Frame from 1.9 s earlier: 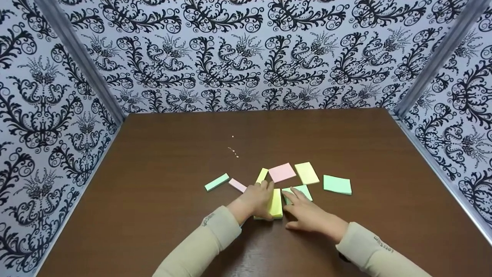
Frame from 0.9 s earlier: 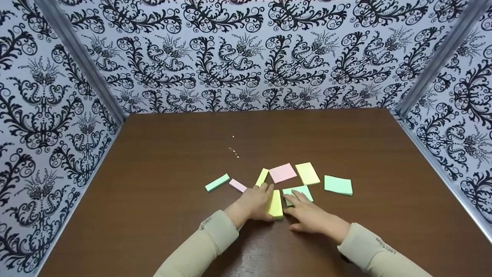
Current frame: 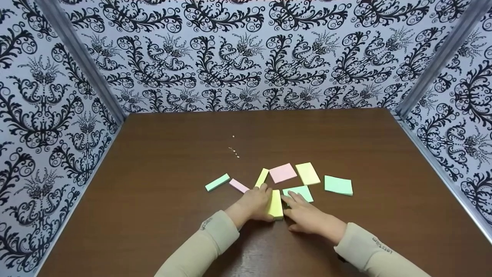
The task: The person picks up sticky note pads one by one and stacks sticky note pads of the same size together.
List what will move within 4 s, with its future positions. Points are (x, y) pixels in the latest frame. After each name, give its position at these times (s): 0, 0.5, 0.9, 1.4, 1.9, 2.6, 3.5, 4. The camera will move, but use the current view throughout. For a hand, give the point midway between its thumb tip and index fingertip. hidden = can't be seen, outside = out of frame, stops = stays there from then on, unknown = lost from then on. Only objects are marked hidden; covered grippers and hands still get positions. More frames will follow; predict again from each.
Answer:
left hand: (272, 206) (272, 208) (272, 209) (272, 207) (252, 210) (250, 216) (247, 211) (248, 206)
right hand: (289, 224) (287, 223) (286, 222) (287, 223) (292, 214) (289, 214) (291, 212) (289, 208)

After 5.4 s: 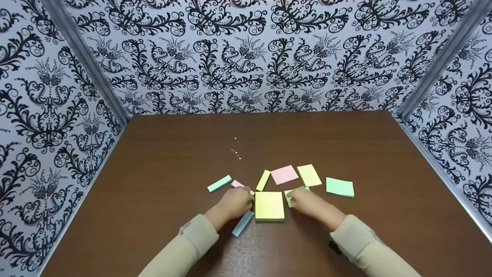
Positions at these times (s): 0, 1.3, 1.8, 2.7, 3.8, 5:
green rectangular sticky note pad: (299, 197) (302, 200) (304, 207) stops
left hand: (248, 204) (242, 201) (263, 213) (287, 227) (293, 235) (295, 231)

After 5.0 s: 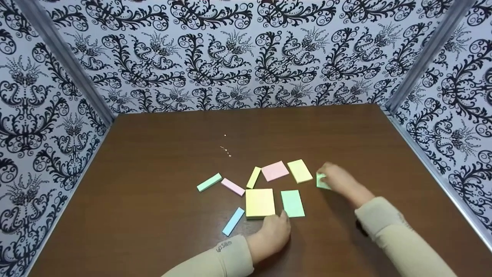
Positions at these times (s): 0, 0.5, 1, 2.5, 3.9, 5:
green rectangular sticky note pad: (330, 182) (328, 182) (321, 203) (293, 203) stops

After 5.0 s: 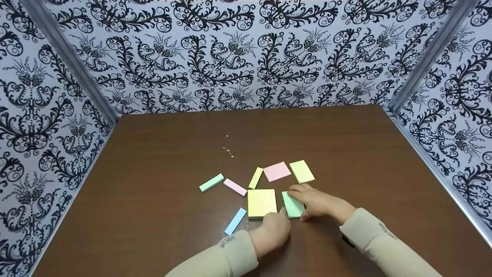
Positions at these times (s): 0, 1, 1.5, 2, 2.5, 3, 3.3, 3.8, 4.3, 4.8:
yellow rectangular sticky note pad: (302, 172) (302, 172) (302, 172) (302, 172) (302, 172) (302, 172) (302, 172) (302, 172) (307, 176) (300, 200)
right hand: (295, 208) (294, 207) (294, 208) (303, 204) (314, 217) unknown

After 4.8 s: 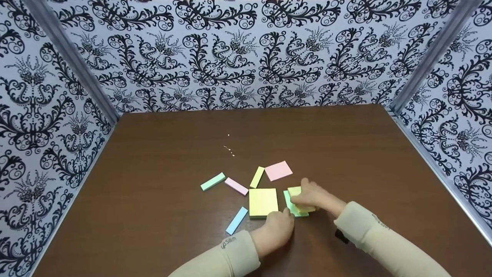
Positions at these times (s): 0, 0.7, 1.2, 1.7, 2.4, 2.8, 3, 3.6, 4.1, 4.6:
right hand: (300, 194) (298, 197) (297, 196) (292, 196) (291, 199) (291, 199) (291, 200) (292, 201) (292, 200) (293, 196)

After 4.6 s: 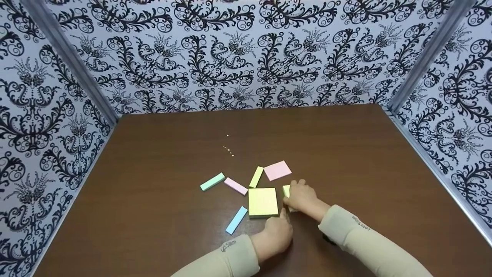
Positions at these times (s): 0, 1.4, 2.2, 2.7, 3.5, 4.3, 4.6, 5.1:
pink rectangular sticky note pad: (278, 170) (278, 170) (277, 171) (285, 170) (312, 176) (301, 191) stops
right hand: (292, 195) (291, 191) (279, 173) (286, 174) (309, 170) (299, 184) (297, 189) (296, 189)

